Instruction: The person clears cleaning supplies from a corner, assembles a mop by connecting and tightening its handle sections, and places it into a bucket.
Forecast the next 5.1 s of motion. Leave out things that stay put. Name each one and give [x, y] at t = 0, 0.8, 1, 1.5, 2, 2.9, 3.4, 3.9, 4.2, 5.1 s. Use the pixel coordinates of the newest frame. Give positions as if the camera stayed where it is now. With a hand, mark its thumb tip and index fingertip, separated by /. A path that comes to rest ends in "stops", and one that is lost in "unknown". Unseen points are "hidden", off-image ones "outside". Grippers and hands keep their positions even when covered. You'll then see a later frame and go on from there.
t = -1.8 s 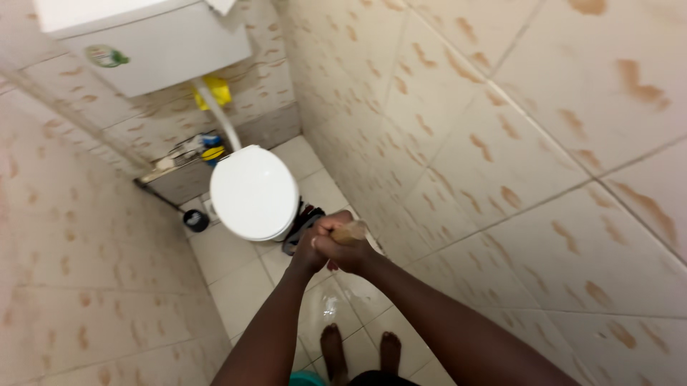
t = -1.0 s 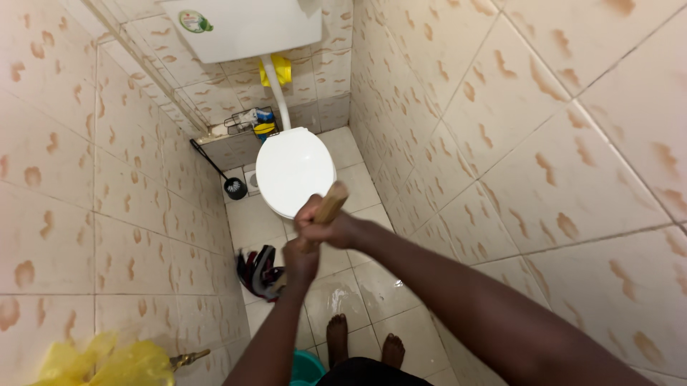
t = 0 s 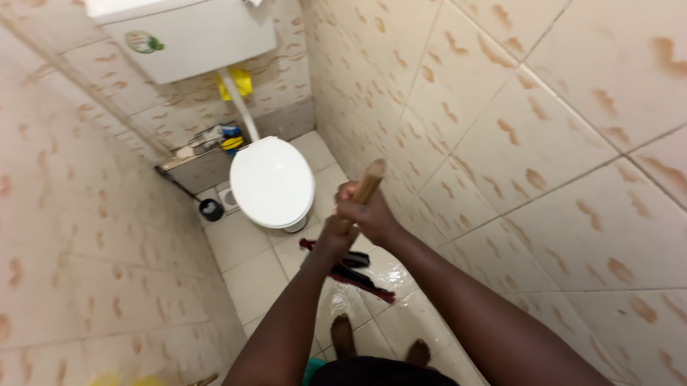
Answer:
string mop with wooden handle: [346, 229] [394, 341] [450, 337] [438, 328] [286, 332] outside outside outside outside outside
left hand: [359, 228]/[353, 235] [401, 296]/[396, 312] [455, 298]/[447, 312] [441, 316]/[438, 318] [305, 318]/[299, 305] outside outside outside outside outside
right hand: [339, 208]/[352, 214] [433, 337]/[456, 336] [491, 329]/[516, 337] [431, 305]/[443, 315] [277, 365]/[304, 356] outside outside outside outside outside

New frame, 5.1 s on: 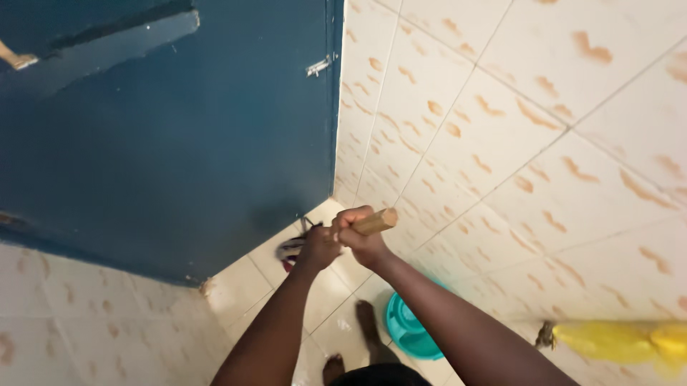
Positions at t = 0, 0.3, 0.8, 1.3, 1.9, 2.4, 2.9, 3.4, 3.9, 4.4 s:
string mop with wooden handle: [324, 236] [295, 271] [387, 261] [445, 257] [390, 324] [457, 280] [530, 299] [504, 287] [414, 308] [399, 343]
left hand: [338, 239]/[335, 236] [305, 266]/[303, 269] [400, 238]/[397, 241] [439, 266]/[434, 264] [380, 299]/[377, 305] [469, 258]/[459, 246] [544, 305]/[539, 303] [514, 279]/[512, 264] [407, 314]/[401, 313] [398, 329]/[391, 333]
right hand: [341, 231]/[350, 236] [311, 250]/[326, 249] [418, 246]/[438, 239] [457, 232]/[471, 241] [411, 316]/[430, 306] [488, 284]/[509, 273] [575, 308]/[605, 309] [517, 267]/[529, 276] [434, 287]/[447, 295] [409, 345]/[433, 340]

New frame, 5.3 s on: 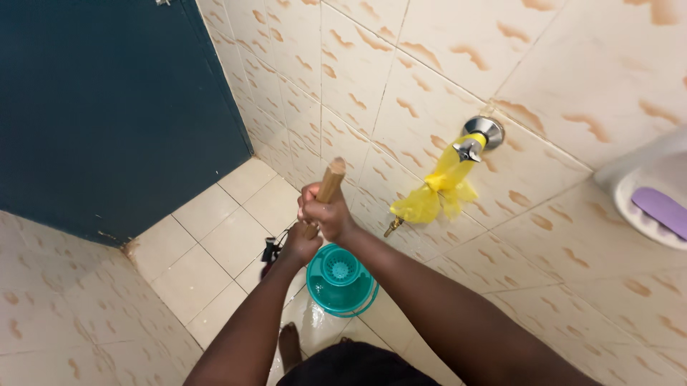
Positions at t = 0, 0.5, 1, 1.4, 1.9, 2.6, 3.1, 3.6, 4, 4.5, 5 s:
string mop with wooden handle: [311, 223] [214, 285] [173, 191] [243, 140] [259, 136] [263, 175] [216, 189] [197, 169] [237, 174] [312, 237] [351, 246]
left hand: [319, 236]/[317, 233] [235, 281]/[236, 284] [205, 185]/[207, 195] [271, 156]/[262, 156] [296, 148]/[299, 147] [285, 154]/[270, 168] [107, 101]/[97, 129] [84, 68]/[85, 98] [254, 173]/[247, 179] [329, 241]/[336, 239] [369, 253]/[362, 251]
right hand: [304, 209]/[318, 212] [207, 273]/[224, 269] [171, 171]/[189, 167] [246, 135]/[256, 135] [247, 124]/[265, 125] [323, 236]/[316, 214] [289, 236]/[298, 224] [273, 238]/[285, 229] [316, 236]/[317, 228] [275, 215]/[281, 215] [334, 226]/[346, 237]

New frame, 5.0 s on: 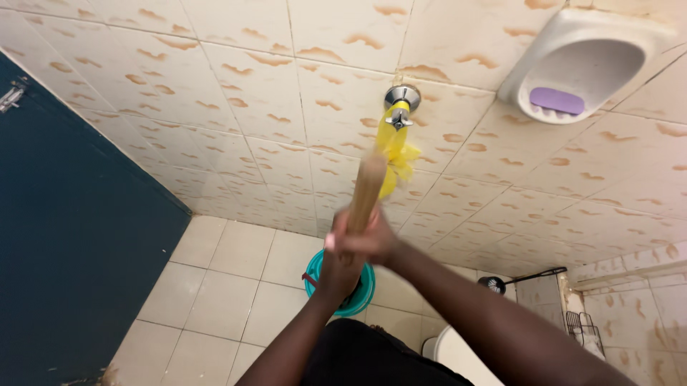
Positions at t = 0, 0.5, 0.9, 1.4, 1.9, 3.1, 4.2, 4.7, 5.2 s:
string mop with wooden handle: [349, 252] [352, 250] [347, 246] [377, 240] [408, 252] [407, 241] [414, 250] stops
left hand: [363, 249]/[356, 250] [374, 260]/[371, 250] [367, 251]/[364, 239] [394, 252]/[392, 225] [423, 265]/[423, 247] [422, 247]/[414, 247] [413, 263]/[402, 240] [415, 266]/[412, 246] [404, 271]/[392, 259]
right hand: [331, 245]/[346, 248] [331, 247]/[349, 251] [331, 245]/[341, 250] [362, 215]/[354, 223] [422, 226]/[397, 232] [401, 213]/[400, 217] [414, 212]/[423, 225] [424, 213]/[445, 222] [428, 220]/[446, 224]

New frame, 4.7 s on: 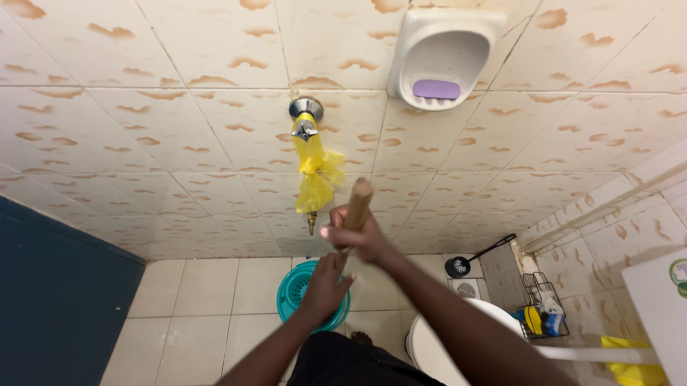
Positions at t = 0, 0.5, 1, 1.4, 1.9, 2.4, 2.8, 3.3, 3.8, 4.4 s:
string mop with wooden handle: [343, 255] [342, 256] [399, 220] [368, 244] [294, 255] [202, 289] [129, 317] [66, 363] outside [81, 377]
left hand: [350, 268]/[344, 249] [344, 275]/[332, 265] [347, 262]/[345, 245] [373, 267]/[369, 244] [320, 259]/[316, 257] [98, 274]/[126, 294] outside outside outside outside
right hand: [328, 218]/[352, 221] [332, 223]/[351, 224] [440, 143]/[439, 154] [376, 229]/[397, 214] [308, 246]/[306, 231] [271, 302]/[264, 288] [220, 313]/[219, 296] [154, 341]/[143, 332] [176, 353]/[170, 342] [190, 324]/[180, 324]

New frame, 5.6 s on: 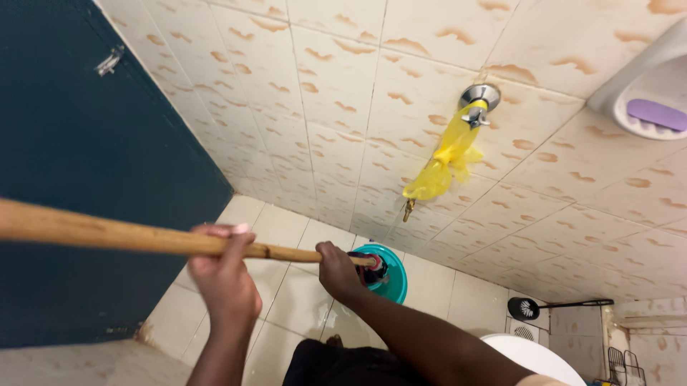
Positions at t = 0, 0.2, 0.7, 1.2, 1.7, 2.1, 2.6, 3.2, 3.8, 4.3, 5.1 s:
string mop with wooden handle: [258, 251] [253, 265] [256, 244] [268, 234] [270, 254] [270, 238] [277, 216] [326, 161] [373, 149] [361, 158] [386, 173]
left hand: [235, 234]/[231, 243] [259, 245]/[252, 257] [240, 215]/[238, 225] [266, 224]/[248, 215] [284, 241]/[278, 258] [281, 217]/[275, 235] [299, 177]/[293, 210] [372, 157]/[351, 171] [408, 163]/[390, 168] [407, 181]/[384, 183] [435, 195]/[408, 191]
right hand: [322, 258]/[317, 251] [317, 270]/[317, 262] [307, 262]/[312, 258] [315, 251]/[316, 246] [313, 262]/[317, 258] [309, 255]/[313, 249] [304, 237]/[314, 230] [333, 209]/[327, 193] [366, 182]/[362, 171] [358, 209]/[357, 198] [372, 228]/[370, 232]

